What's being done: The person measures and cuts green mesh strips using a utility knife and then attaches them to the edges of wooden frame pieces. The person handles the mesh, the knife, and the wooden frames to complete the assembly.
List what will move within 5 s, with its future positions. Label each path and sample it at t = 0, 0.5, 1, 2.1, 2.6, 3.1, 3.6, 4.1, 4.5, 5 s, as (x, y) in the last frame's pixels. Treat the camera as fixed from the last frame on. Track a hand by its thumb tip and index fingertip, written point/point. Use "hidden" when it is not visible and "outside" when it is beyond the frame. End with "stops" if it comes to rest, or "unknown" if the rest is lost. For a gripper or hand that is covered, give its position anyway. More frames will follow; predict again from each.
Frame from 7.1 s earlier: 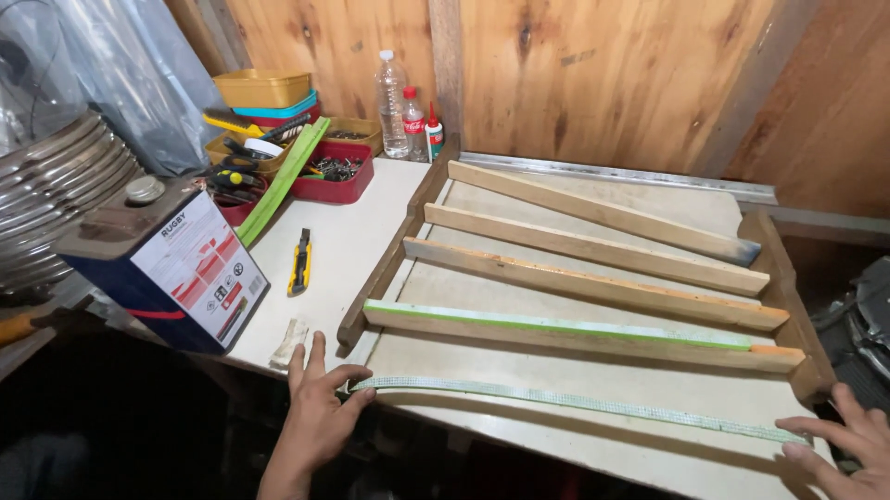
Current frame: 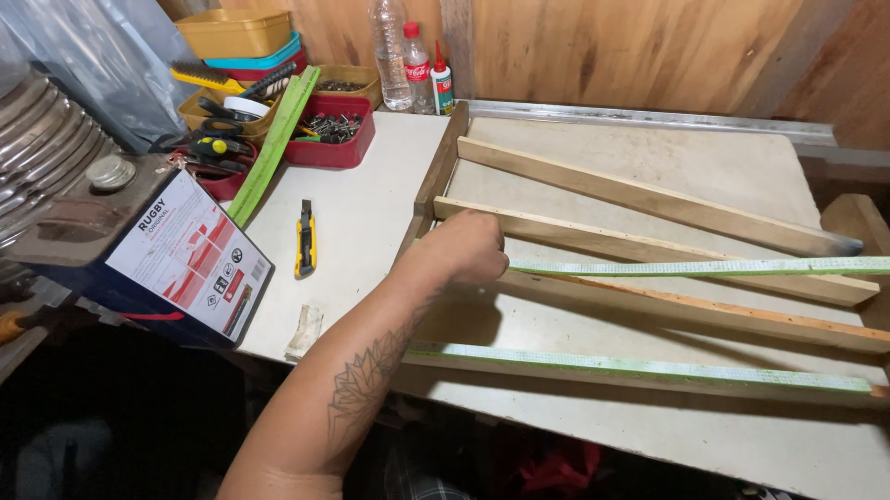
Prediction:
green mesh strip: (654, 269) (651, 273) (651, 281) (637, 279) (634, 281) (634, 285) (640, 285) (643, 288) (646, 288) (698, 295)
left hand: (496, 263)/(492, 267) (496, 267)/(490, 270) (542, 269)/(538, 281) (549, 273)/(535, 286) (561, 270)/(540, 280) (619, 268)/(588, 285) (627, 274)/(591, 288) (634, 277)/(595, 288) (644, 274)/(603, 284) (694, 282)/(649, 294)

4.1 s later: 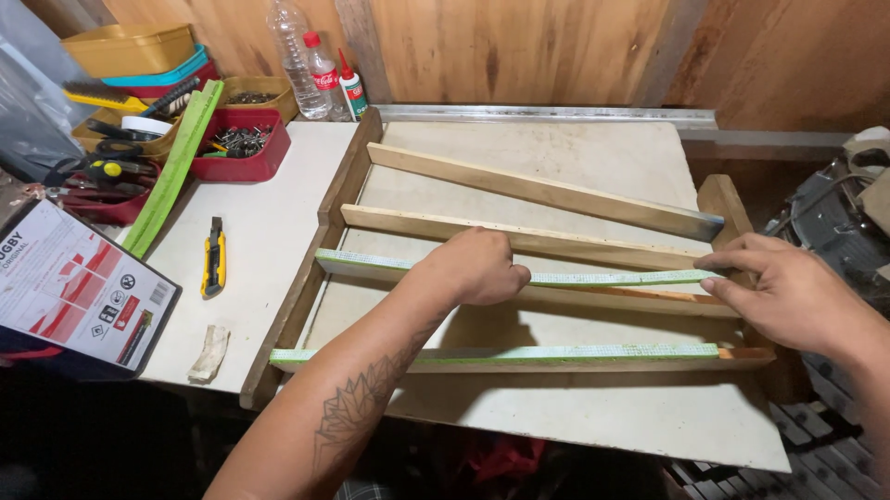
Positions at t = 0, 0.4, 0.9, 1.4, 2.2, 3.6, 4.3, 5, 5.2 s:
green mesh strip: (535, 279) (538, 279) (583, 282) (459, 272) (478, 273) (490, 274) (502, 276) stops
left hand: (516, 270)/(487, 284) (524, 267)/(494, 280) (567, 271)/(535, 285) (571, 275)/(537, 284) (617, 276)/(578, 286) (627, 280)/(589, 285) (689, 280)/(648, 290) (698, 279)/(654, 285) (697, 280)/(653, 285)
right hand: (709, 283)/(704, 267) (705, 285)/(697, 270) (705, 288)/(694, 267) (703, 289)/(691, 269) (702, 291)/(692, 272) (700, 298)/(690, 280) (711, 303)/(696, 287) (711, 301)/(701, 290) (715, 301)/(703, 289)

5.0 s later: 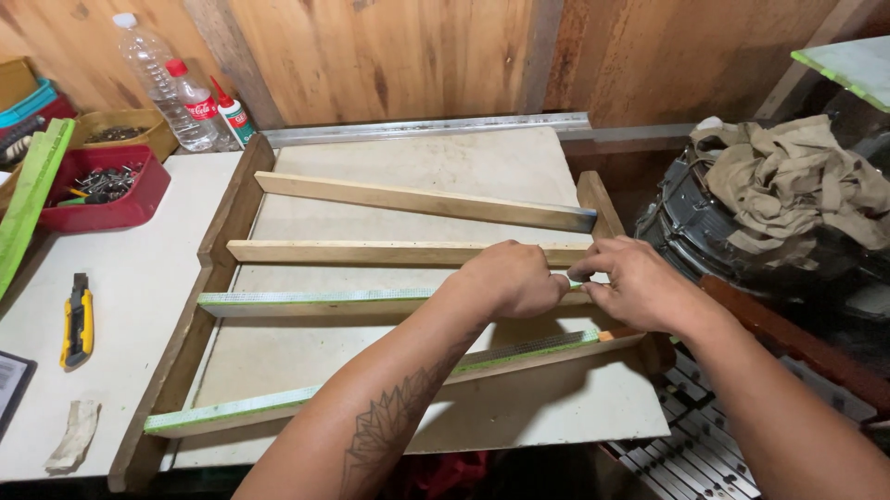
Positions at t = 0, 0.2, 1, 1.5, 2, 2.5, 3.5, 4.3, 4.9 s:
green mesh strip: (396, 294) (397, 295) (399, 294) (398, 294) (398, 294) (393, 296) (344, 301) (386, 300) (370, 301)
left hand: (564, 275)/(535, 283) (565, 275)/(535, 284) (565, 278)/(536, 285) (565, 280)/(537, 288) (564, 282)/(535, 288) (561, 283)/(535, 290) (458, 286)/(432, 294) (287, 279)/(272, 300) (237, 271)/(243, 305)
right hand: (586, 290)/(577, 281) (589, 290)/(579, 281) (591, 293)/(580, 289) (601, 295)/(585, 287) (623, 302)/(597, 295) (577, 310)/(565, 303) (517, 309)/(521, 305) (502, 311)/(506, 306) (505, 307)/(506, 296)

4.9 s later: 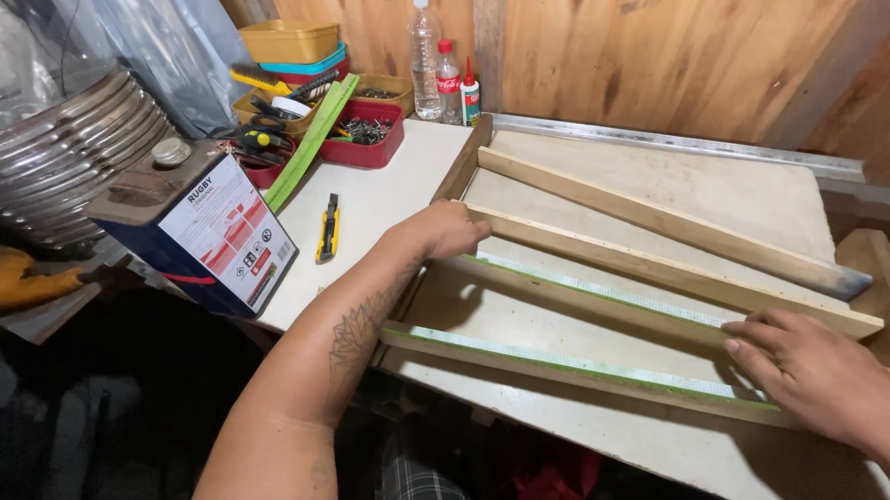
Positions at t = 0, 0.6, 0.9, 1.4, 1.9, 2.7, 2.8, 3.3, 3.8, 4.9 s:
green mesh strip: (584, 289) (584, 288) (587, 289) (599, 291) (606, 294) (610, 294) (610, 295) (617, 296) (642, 301) (604, 290)
left hand: (486, 225)/(472, 256) (478, 223)/(470, 256) (479, 224)/(469, 256) (482, 233)/(459, 257) (543, 257)/(511, 278) (551, 265)/(515, 283) (562, 266)/(526, 284) (604, 275)/(563, 287) (636, 287)/(599, 292) (749, 305)/(695, 314)
right hand: (732, 343)/(725, 333) (731, 345)/(725, 332) (730, 348)/(725, 333) (729, 349)/(726, 335) (731, 349)/(727, 334) (735, 352)/(725, 336) (734, 352)/(726, 336) (735, 352)/(725, 334) (777, 369)/(764, 350) outside

